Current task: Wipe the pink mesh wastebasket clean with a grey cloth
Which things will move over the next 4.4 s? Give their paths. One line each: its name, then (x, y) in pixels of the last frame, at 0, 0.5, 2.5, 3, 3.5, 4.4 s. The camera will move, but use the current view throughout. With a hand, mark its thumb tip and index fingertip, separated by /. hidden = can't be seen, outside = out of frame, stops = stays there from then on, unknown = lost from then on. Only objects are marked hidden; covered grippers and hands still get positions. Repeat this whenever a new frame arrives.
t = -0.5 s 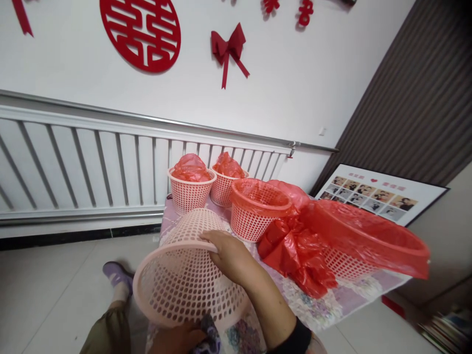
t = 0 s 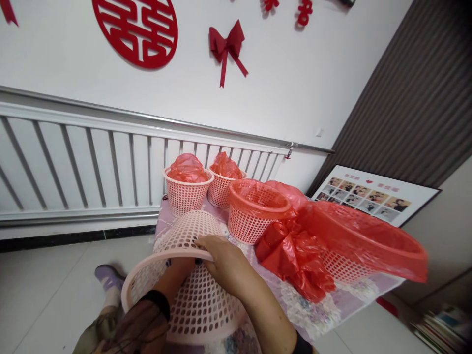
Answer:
grey cloth: (196, 303) (191, 274) (209, 346) (194, 302) (183, 272) (190, 325)
right hand: (206, 256)/(192, 247) (206, 255)/(192, 246) (212, 257)/(197, 246) (211, 259)/(197, 248) (210, 259)/(197, 244) (233, 293)/(242, 269)

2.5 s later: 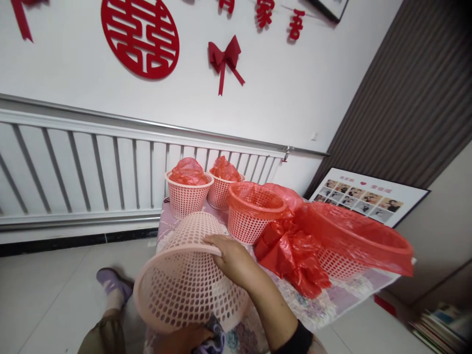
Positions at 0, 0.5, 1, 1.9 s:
grey cloth: (212, 336) (197, 297) (186, 270) (194, 319)
right hand: (214, 252)/(200, 242) (213, 254)/(200, 244) (212, 254)/(200, 241) (234, 286)/(242, 265)

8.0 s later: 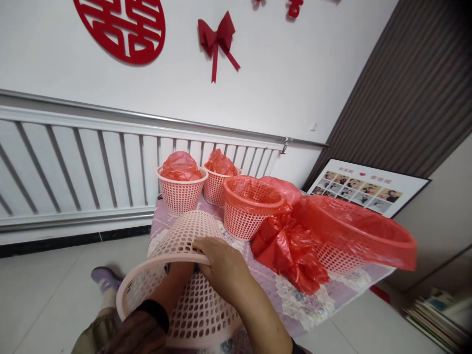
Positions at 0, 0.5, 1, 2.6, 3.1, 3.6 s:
pink mesh wastebasket: (184, 277) (181, 284) (180, 286) (177, 284) (180, 278) (178, 280)
grey cloth: hidden (185, 298) (185, 335) hidden hidden (184, 272)

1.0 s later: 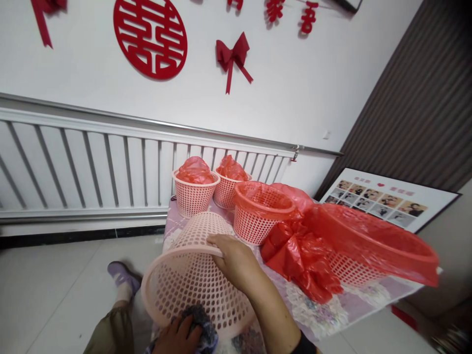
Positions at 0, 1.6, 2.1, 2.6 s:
grey cloth: (198, 327) hidden hidden (197, 269)

